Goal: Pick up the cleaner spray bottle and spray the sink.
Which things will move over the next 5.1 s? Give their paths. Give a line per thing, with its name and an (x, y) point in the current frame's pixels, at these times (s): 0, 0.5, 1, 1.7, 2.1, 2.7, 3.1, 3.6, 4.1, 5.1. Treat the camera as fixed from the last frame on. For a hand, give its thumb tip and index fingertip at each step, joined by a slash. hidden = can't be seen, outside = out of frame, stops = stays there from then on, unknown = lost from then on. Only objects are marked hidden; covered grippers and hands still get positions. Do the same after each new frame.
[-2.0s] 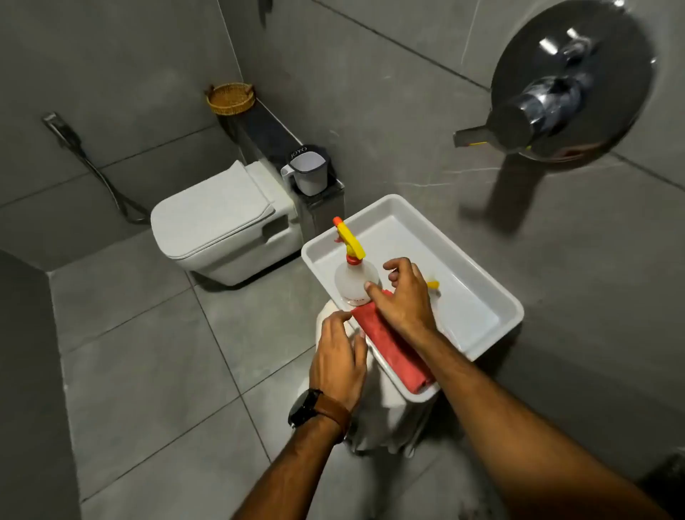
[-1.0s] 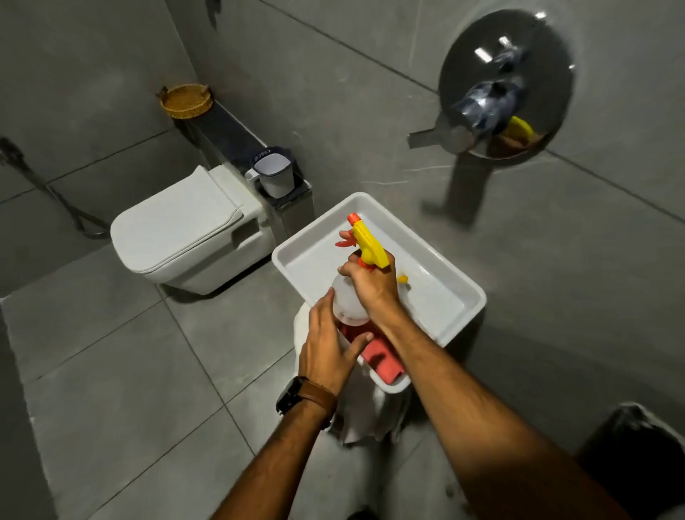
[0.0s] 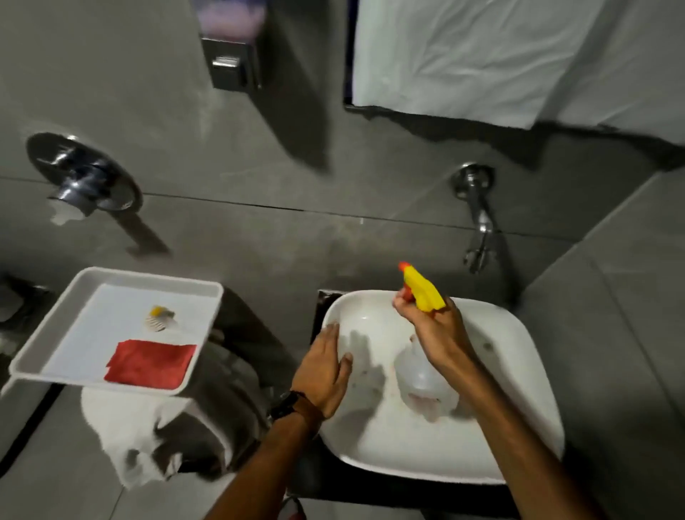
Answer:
translucent spray bottle with yellow trigger head: (426, 359) (498, 517) (443, 502) (511, 446) (558, 499) outside outside (450, 491) (474, 459) outside
left hand: (351, 353)/(335, 323) (330, 373)/(319, 336) (334, 368)/(321, 335) (335, 369)/(322, 335) (330, 373)/(321, 335) stops
right hand: (397, 299)/(398, 266) (455, 436)/(454, 445) (410, 408)/(408, 403) (492, 363)/(486, 375) (526, 401)/(520, 387) (500, 432)/(493, 431) (461, 428)/(461, 458) (429, 392)/(427, 421) (445, 378)/(445, 402) (504, 440)/(495, 423)

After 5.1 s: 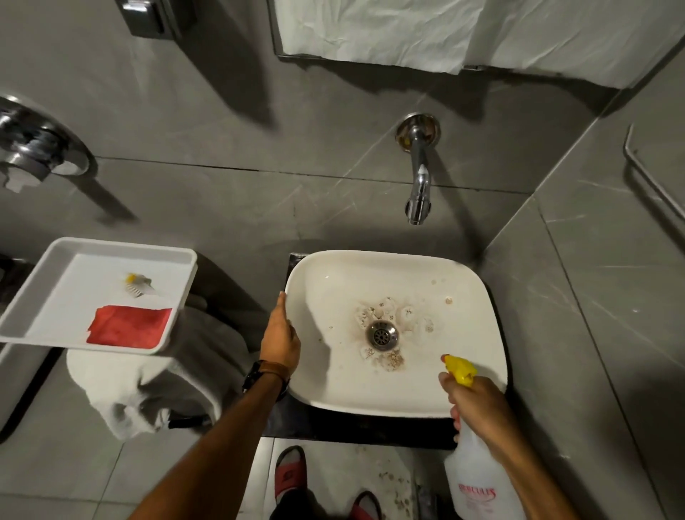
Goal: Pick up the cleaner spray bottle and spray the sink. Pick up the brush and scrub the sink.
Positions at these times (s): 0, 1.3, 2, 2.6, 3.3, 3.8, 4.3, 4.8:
translucent spray bottle with yellow trigger head: (477, 461) (114, 315) (66, 318) stops
white scrub brush with yellow tip: (141, 286) (141, 286) (141, 286) (141, 287) (160, 268) (285, 253) (441, 319) (403, 319)
left hand: (289, 325)/(281, 293) (40, 353)/(35, 346) (112, 335)/(63, 338) (111, 338)/(64, 338) (136, 313)/(116, 308) (273, 294)/(257, 277) (298, 322)/(284, 294) (296, 333)/(286, 295)
right hand: (443, 376)/(439, 363) (17, 287)/(32, 278) outside (146, 294)/(147, 285) (165, 281)/(165, 272) (290, 277)/(285, 256) (438, 336)/(438, 326) (403, 334)/(403, 329)

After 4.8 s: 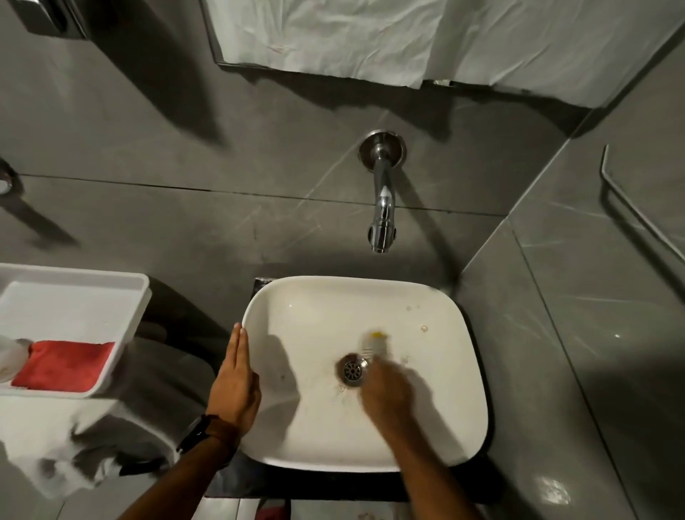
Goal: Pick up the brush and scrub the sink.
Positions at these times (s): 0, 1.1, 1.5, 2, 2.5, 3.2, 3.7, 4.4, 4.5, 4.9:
white scrub brush with yellow tip: (375, 352) (306, 328) (421, 344) (333, 372) (282, 407) (277, 423) (404, 392) (352, 370) (349, 370) (368, 351)
left hand: (252, 373)/(241, 330) (256, 366)/(241, 330) (255, 365)/(241, 330) (254, 358)/(241, 328) (253, 362)/(241, 330) stops
right hand: (374, 371)/(375, 363) (316, 359)/(307, 332) (411, 368)/(422, 343) (341, 398)/(337, 383) (291, 427)/(296, 416) (277, 440)/(285, 427) (408, 409)/(411, 403) (355, 391)/(351, 372) (356, 393)/(349, 370) (367, 371)/(369, 362)

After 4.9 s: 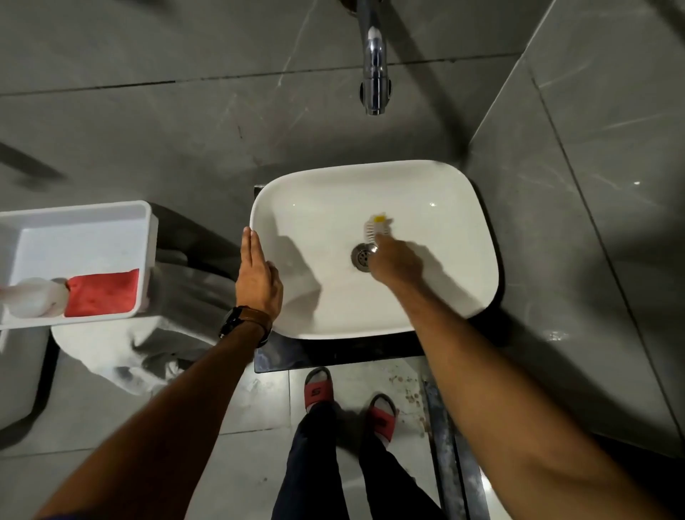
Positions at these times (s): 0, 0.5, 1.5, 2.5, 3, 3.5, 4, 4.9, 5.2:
white scrub brush with yellow tip: (378, 234) (400, 269) (295, 273) (285, 242) (422, 257) (357, 217) (311, 293) (332, 293) (370, 251)
left hand: (269, 264)/(252, 233) (268, 262)/(252, 233) (269, 261)/(252, 233) (270, 260)/(252, 231) (270, 260)/(250, 232) (268, 262)/(251, 233) (269, 264)/(250, 233) (271, 263)/(251, 232) (277, 251)/(266, 231)
right hand: (379, 253)/(380, 246) (404, 285)/(404, 278) (304, 291)/(306, 287) (299, 262)/(284, 245) (429, 270)/(429, 268) (364, 233)/(363, 235) (328, 307)/(327, 300) (349, 307)/(348, 301) (384, 275)/(376, 270)

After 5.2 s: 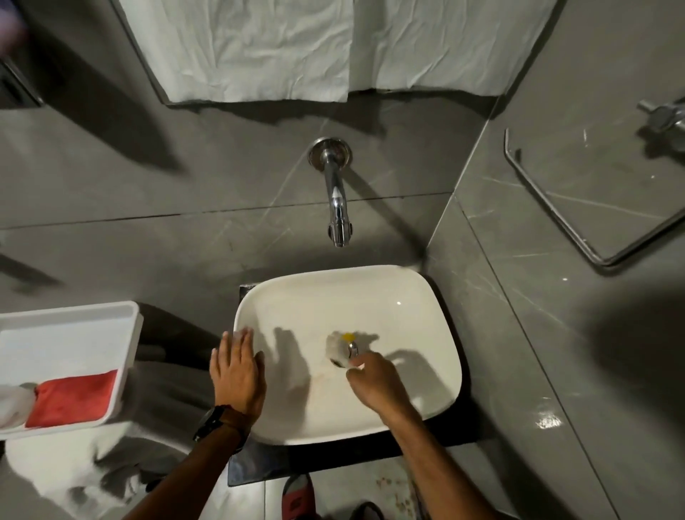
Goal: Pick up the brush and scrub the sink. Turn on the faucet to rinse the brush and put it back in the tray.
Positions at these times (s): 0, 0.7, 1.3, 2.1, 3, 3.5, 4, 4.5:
white scrub brush with yellow tip: (344, 352) (362, 309) (347, 293) (348, 291) (350, 300) (356, 325) (306, 349) (111, 363)
left hand: (258, 353)/(249, 333) (330, 238)/(333, 231) (358, 226)/(338, 232) (352, 232)/(340, 230) (356, 231)/(343, 227) (365, 228)/(332, 229) (225, 258)/(236, 278) (22, 396)/(43, 392)
right hand: (356, 375)/(350, 369) (371, 323)/(369, 320) (355, 302)/(351, 310) (362, 304)/(359, 301) (368, 305)/(359, 309) (366, 332)/(365, 340) (318, 354)/(318, 356) (134, 360)/(129, 359)

